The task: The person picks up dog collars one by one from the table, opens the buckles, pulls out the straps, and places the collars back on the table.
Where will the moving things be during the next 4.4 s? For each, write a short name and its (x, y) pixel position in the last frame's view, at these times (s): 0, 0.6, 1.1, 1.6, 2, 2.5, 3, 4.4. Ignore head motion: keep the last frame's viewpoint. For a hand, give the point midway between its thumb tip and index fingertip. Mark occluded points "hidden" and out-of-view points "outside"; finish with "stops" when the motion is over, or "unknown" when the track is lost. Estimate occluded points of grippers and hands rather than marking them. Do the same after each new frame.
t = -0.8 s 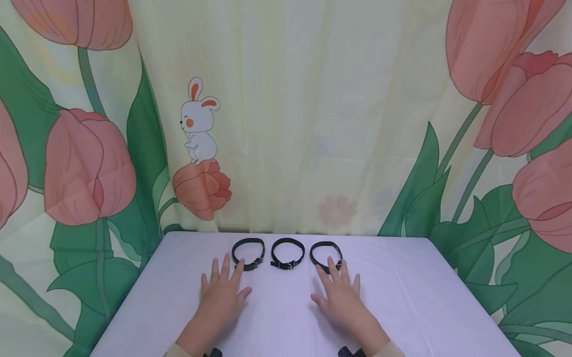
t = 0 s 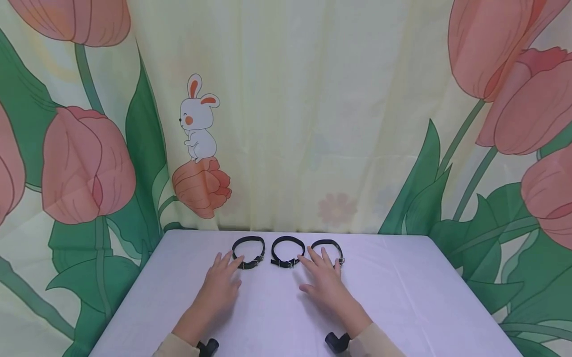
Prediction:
right hand: (303, 273) (289, 267) (282, 265) (273, 263) (268, 262) (263, 263) stops

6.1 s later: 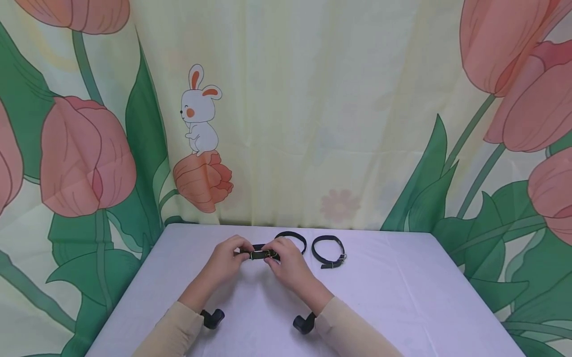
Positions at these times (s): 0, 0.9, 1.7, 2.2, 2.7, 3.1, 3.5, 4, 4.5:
black dog collar: (258, 253) (260, 254) (260, 256) (260, 259) (259, 260) (261, 259) (262, 261) stops
left hand: (253, 255) (261, 253) (260, 252) (262, 252) (262, 254) (263, 254) (264, 253) (265, 253) (271, 253)
right hand: (266, 256) (267, 254) (269, 252) (267, 253) (270, 253) (273, 250) stops

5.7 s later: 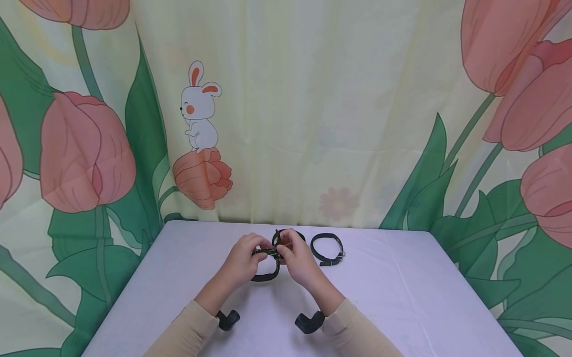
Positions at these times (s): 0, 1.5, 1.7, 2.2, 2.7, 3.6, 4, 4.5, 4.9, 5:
right hand: (280, 244) (281, 242) (281, 242) (276, 243) (278, 245) (283, 251) (285, 252) (289, 253) (281, 249) (280, 248)

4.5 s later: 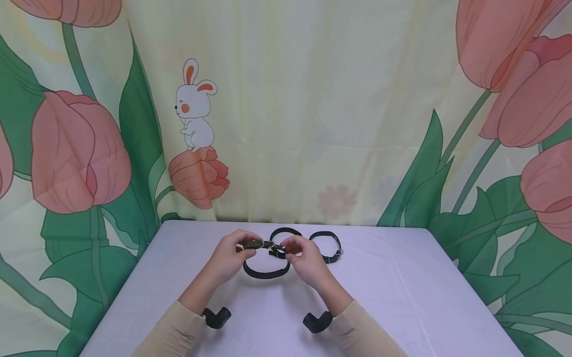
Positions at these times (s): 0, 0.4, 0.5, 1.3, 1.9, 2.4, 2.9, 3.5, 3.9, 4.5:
black dog collar: (266, 261) (266, 260) (266, 260) (270, 265) (271, 264) (276, 281) (279, 281) (280, 281) (282, 279) (285, 278)
left hand: (261, 247) (263, 246) (264, 247) (270, 252) (263, 248) (258, 244) (254, 247) (247, 249) (242, 250) (236, 255)
right hand: (286, 252) (279, 247) (278, 247) (279, 250) (288, 251) (298, 249) (308, 248) (321, 250) (330, 252) (342, 256)

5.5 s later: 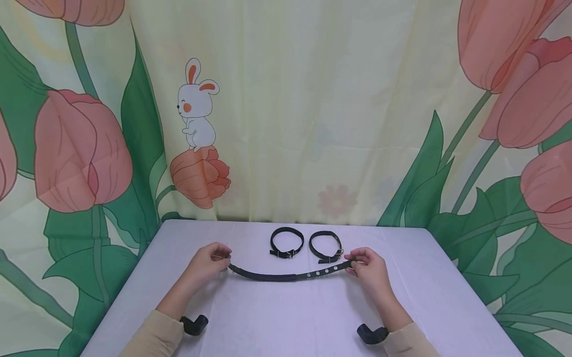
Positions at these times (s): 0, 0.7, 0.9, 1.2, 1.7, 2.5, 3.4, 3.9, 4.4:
left hand: (232, 258) (226, 262) (224, 263) (225, 265) (225, 263) (224, 257) (240, 243) (255, 245) (265, 247)
right hand: (355, 261) (360, 266) (362, 267) (364, 267) (365, 268) (370, 260) (355, 247) (337, 247) (322, 247)

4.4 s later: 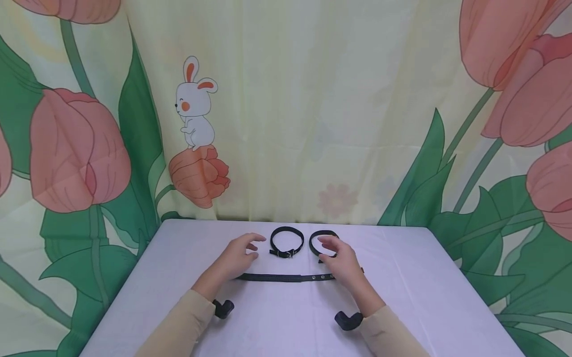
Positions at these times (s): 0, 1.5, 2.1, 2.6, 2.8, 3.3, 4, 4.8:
left hand: (264, 247) (278, 248) (281, 252) (283, 253) (282, 255) (279, 254) (281, 254) (284, 249)
right hand: (323, 247) (300, 250) (296, 252) (295, 255) (295, 255) (295, 254) (294, 251) (297, 247)

